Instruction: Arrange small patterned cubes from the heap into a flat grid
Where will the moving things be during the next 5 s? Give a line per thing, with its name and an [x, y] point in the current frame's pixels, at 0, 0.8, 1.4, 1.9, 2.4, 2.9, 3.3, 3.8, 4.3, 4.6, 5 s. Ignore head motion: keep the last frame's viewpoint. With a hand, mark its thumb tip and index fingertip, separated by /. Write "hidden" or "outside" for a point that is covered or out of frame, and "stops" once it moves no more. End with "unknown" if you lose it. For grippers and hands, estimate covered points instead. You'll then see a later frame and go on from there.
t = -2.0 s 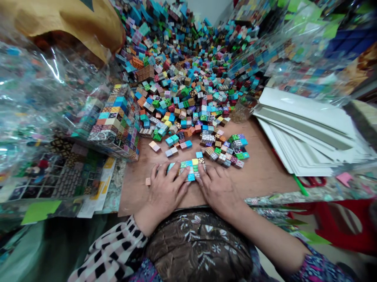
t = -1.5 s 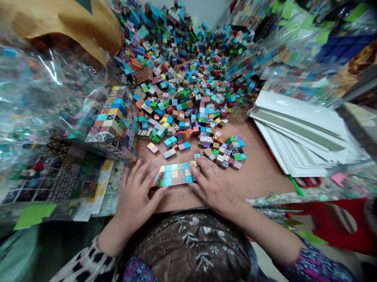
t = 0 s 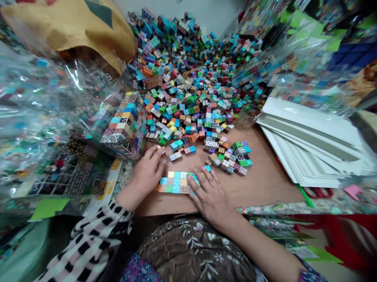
yellow-orange cube: hidden hidden hidden [152, 181] [151, 179] [151, 180] [149, 180] [150, 173] [167, 159] hidden hidden
pink patterned cube: [160, 148] [155, 169] [157, 178] stops
pair of grey cubes: [176, 156] [176, 156] [176, 156] [176, 156] [176, 156] [176, 156] [176, 156] [176, 156] [176, 156] [176, 156] [167, 161]
left hand: [162, 161]/[164, 148] [158, 171]/[155, 166] [160, 191]/[158, 173] [159, 191]/[158, 175] [149, 185]/[154, 172] [150, 184]/[152, 176] [151, 184]/[149, 178] [152, 175]/[150, 172] [166, 160]/[166, 157] [170, 161]/[172, 152] [160, 164]/[163, 160]

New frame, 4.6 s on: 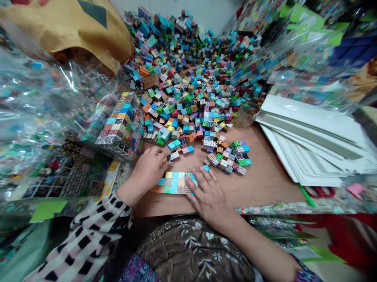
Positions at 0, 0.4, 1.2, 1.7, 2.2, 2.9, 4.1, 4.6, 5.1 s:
yellow-orange cube: hidden hidden hidden [148, 172] hidden hidden [166, 165] stops
pair of grey cubes: [173, 157] [164, 162] [159, 174] stops
left hand: [168, 161]/[170, 152] [157, 164]/[161, 161] [149, 173]/[157, 169] [148, 173]/[155, 164] [168, 164]/[168, 167] [166, 159]/[168, 154] [180, 190]/[183, 177] [195, 195]/[198, 184] [203, 199]/[206, 184]

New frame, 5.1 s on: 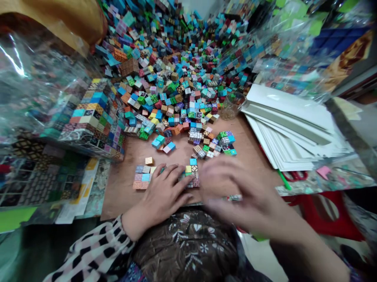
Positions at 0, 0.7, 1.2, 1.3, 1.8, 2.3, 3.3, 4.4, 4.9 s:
clump of green, blue and grey cubes: [225, 139] [227, 134] [228, 133] [232, 130] [206, 174] [213, 173] [200, 184] hidden hidden
left hand: [189, 192]/[191, 177] [189, 188]/[193, 176] [189, 189]/[193, 178] [189, 188]/[194, 179] [201, 173]/[201, 161] [184, 165]/[184, 158] [199, 180]/[198, 168] [150, 188]/[145, 167] [149, 188]/[143, 166]
right hand: [214, 205]/[203, 181] [226, 138]/[224, 130] [227, 139]/[228, 127] [231, 137]/[234, 125] [213, 185]/[210, 163] [214, 180]/[208, 166] [204, 197]/[196, 173] [161, 164]/[160, 154] [152, 163]/[153, 160]

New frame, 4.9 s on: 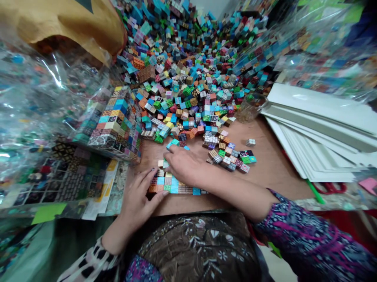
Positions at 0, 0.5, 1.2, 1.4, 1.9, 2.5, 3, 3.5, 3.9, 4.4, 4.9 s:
pair of blue and pink cubes: [185, 150] [185, 150] [185, 150] [185, 150] [185, 150] [181, 151] [179, 152] [170, 164] [166, 168] stops
pair of turquoise cubes: [173, 144] [173, 144] [173, 144] [173, 144] [173, 144] [173, 144] [173, 144] [173, 144] [173, 144] [172, 147] [183, 160]
right hand: [168, 166]/[169, 163] [167, 167]/[169, 164] [169, 165]/[165, 166] [167, 165]/[164, 166] [163, 167]/[160, 166] [178, 152]/[174, 153] [187, 154]/[180, 154] [177, 162]/[174, 166] [181, 163]/[175, 167] [174, 149]/[173, 149] [182, 164]/[179, 156]

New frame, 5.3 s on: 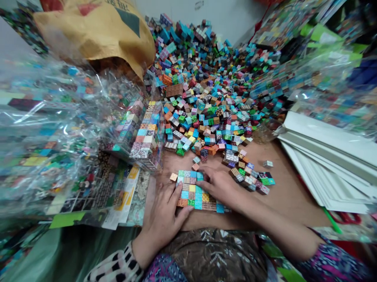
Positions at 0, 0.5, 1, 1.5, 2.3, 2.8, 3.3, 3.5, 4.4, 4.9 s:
yellow-orange cube: [174, 177] [173, 176] [204, 163] [212, 160] stops
left hand: [189, 207]/[183, 185] [189, 207]/[183, 188] [189, 207]/[182, 185] [189, 207]/[183, 184] [189, 206]/[184, 183] [188, 205]/[183, 183] [186, 206]/[184, 184] [184, 204]/[182, 179] [184, 205]/[187, 173] [190, 208]/[191, 175]
right hand: [200, 181]/[197, 174] [172, 178]/[177, 176] [203, 165]/[205, 166] [227, 169]/[228, 164] [208, 175]/[204, 173] [209, 178]/[202, 171] [196, 206]/[196, 173] [196, 215]/[197, 172] [194, 213]/[192, 170] [208, 201]/[204, 170]

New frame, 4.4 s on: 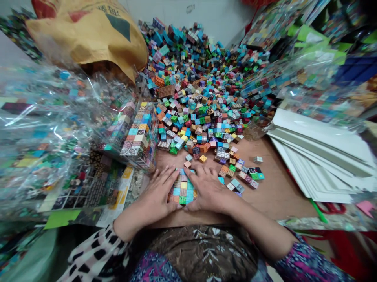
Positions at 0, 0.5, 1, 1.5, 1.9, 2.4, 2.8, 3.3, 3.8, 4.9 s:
blue cube: [221, 180] [221, 180] [221, 180] [221, 180] [221, 180] [223, 179] [218, 176] [212, 175] [204, 179] hidden
left hand: [176, 202]/[180, 171] [182, 204]/[183, 173] [204, 217]/[211, 192] [218, 219]/[222, 194] [223, 216]/[224, 190] [222, 208]/[224, 191] [221, 207]/[224, 191] [221, 206]/[224, 191] [221, 208]/[224, 193] [220, 207]/[212, 180]
right hand: [185, 209]/[184, 168] [198, 196]/[194, 167] [227, 187]/[219, 178] [229, 181]/[214, 178] [228, 181]/[219, 178] [227, 180]/[224, 179] [223, 177]/[219, 177] [223, 173]/[215, 169] [209, 172]/[199, 171] [212, 171]/[204, 169]

